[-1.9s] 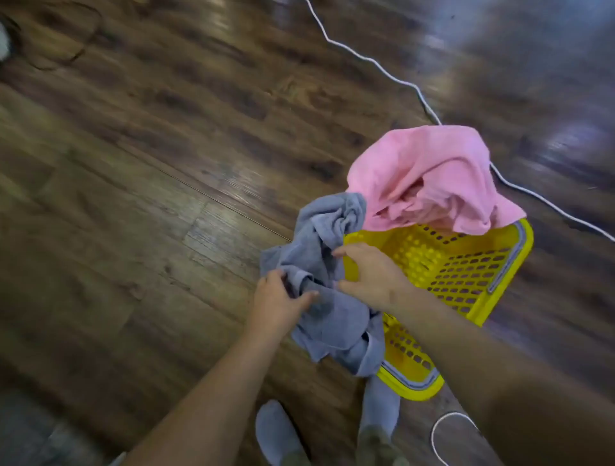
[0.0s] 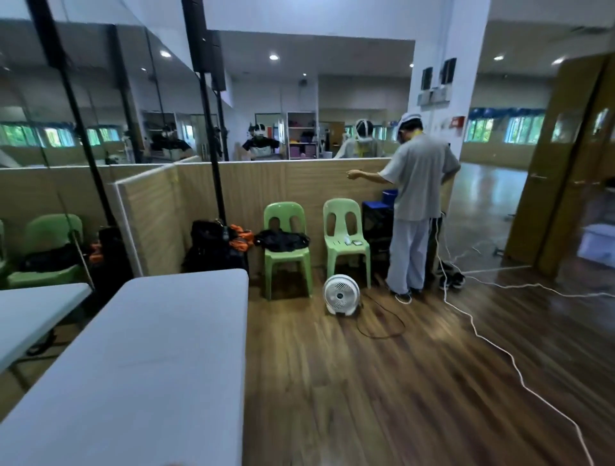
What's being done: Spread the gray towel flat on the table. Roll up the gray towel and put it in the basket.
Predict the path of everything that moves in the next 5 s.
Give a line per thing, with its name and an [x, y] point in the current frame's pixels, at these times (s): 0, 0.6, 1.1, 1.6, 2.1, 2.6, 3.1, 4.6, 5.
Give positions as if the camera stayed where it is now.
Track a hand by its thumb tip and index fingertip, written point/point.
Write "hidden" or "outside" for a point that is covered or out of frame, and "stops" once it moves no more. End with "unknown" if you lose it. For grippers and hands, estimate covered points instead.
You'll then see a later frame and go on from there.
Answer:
gray towel: hidden [189, 105] [146, 251] [165, 354] [155, 408] [136, 451] [141, 420] stops
right hand: [366, 423]/[376, 427] [297, 71]/[299, 69] [261, 250]/[259, 252] [254, 413]/[246, 403] outside outside outside unknown

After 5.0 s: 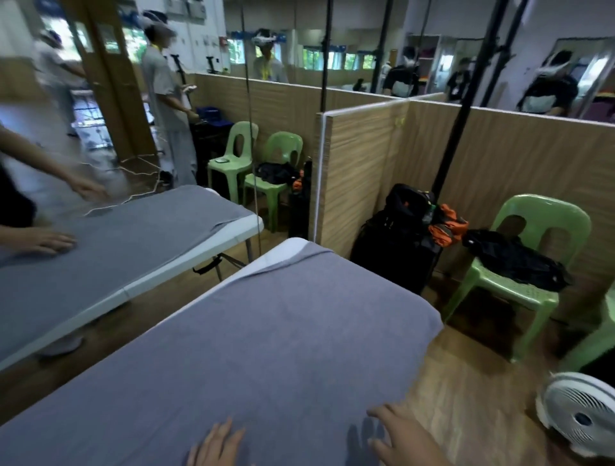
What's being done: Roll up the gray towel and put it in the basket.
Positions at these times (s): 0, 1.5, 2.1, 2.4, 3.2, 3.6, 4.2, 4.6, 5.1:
gray towel: [240, 375] [262, 311] outside stops

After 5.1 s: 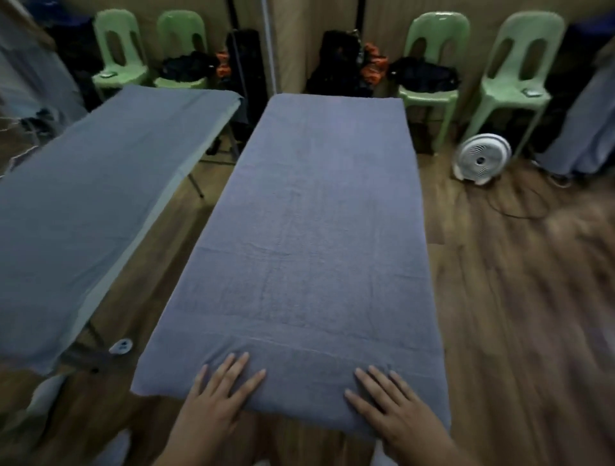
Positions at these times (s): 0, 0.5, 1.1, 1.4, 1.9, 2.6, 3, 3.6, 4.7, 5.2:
gray towel: [317, 240] [309, 241] [312, 232] [312, 233] [312, 219] [315, 221] [315, 212] [317, 225] stops
left hand: [241, 423]/[258, 380] [182, 390]/[192, 378] [163, 326]/[170, 303] [172, 355]/[187, 335] [185, 296]/[192, 289] [177, 303]/[182, 305] [202, 288]/[210, 276] [190, 309]/[188, 311] [198, 291]/[207, 277] [210, 295]/[216, 297]
right hand: [375, 415]/[354, 389] [444, 447]/[440, 430] [443, 368]/[438, 355] [424, 398]/[419, 382] [412, 325]/[410, 323] [433, 347]/[438, 351] [406, 315]/[399, 296] [408, 334]/[414, 337] [410, 313]/[402, 300] [394, 320]/[395, 324]

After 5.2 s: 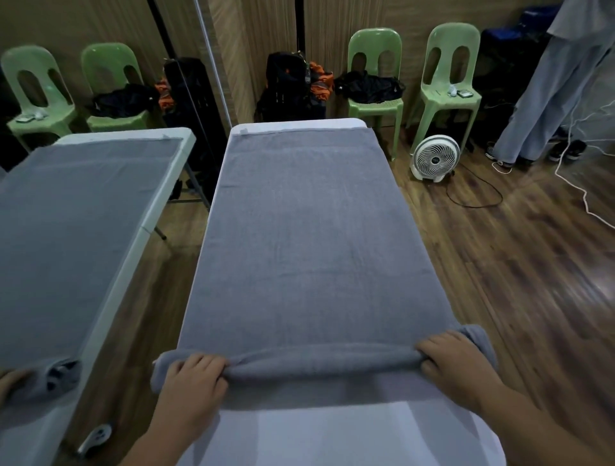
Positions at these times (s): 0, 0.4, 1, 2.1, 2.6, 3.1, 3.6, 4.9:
gray towel: [312, 264] [312, 267] [313, 274] [318, 279] [315, 280] [322, 288] [328, 303] [332, 309]
left hand: [218, 381]/[223, 380] [233, 373]/[236, 351] [214, 363]/[214, 350] [225, 371]/[236, 353] [233, 350]/[232, 338] [228, 367]/[232, 359] [250, 392]/[262, 350] [223, 383]/[241, 353]
right hand: [429, 363]/[430, 367] [413, 356]/[411, 341] [433, 345]/[426, 333] [426, 367]/[421, 354] [421, 332]/[414, 321] [426, 345]/[434, 346] [445, 394]/[433, 352] [520, 350]/[508, 343]

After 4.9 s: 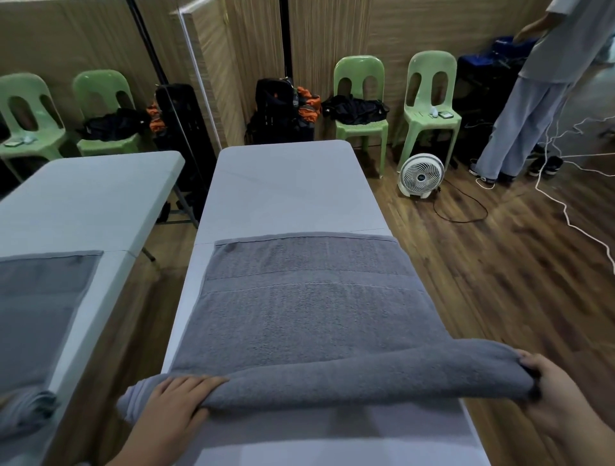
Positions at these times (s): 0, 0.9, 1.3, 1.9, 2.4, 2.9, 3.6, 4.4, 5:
gray towel: [317, 331] [309, 349] [316, 363] [313, 371] [320, 363] [319, 377] [313, 349] [320, 341] [317, 343]
left hand: [204, 414]/[225, 381] [204, 419]/[211, 410] [210, 393]/[203, 388] [198, 406]/[209, 394] [229, 423]/[238, 375] [227, 377]/[232, 358] [240, 365]/[242, 336] [219, 382]/[240, 347] [298, 386]/[302, 332]
right hand: [504, 368]/[492, 362] [454, 412]/[427, 367] [463, 382]/[456, 377] [432, 395]/[421, 375] [415, 414]/[405, 374] [415, 370]/[405, 356] [395, 335]/[387, 319] [439, 352]/[425, 308] [358, 365]/[346, 321]

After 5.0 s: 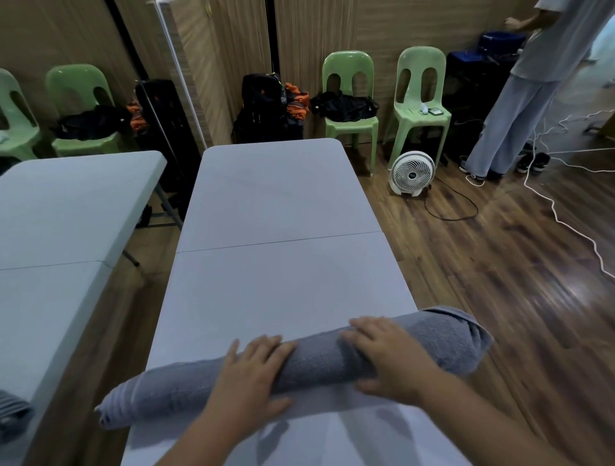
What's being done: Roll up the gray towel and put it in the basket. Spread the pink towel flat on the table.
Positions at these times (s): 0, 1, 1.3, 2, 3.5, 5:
gray towel: [309, 363] [302, 361] [304, 349] [307, 381] outside outside
left hand: [289, 412]/[293, 351] [199, 407]/[207, 369] [218, 380]/[209, 364] [298, 418]/[293, 406] outside outside
right hand: [354, 386]/[340, 337] [415, 365]/[403, 335] [401, 367]/[403, 348] [329, 440]/[323, 358] outside outside

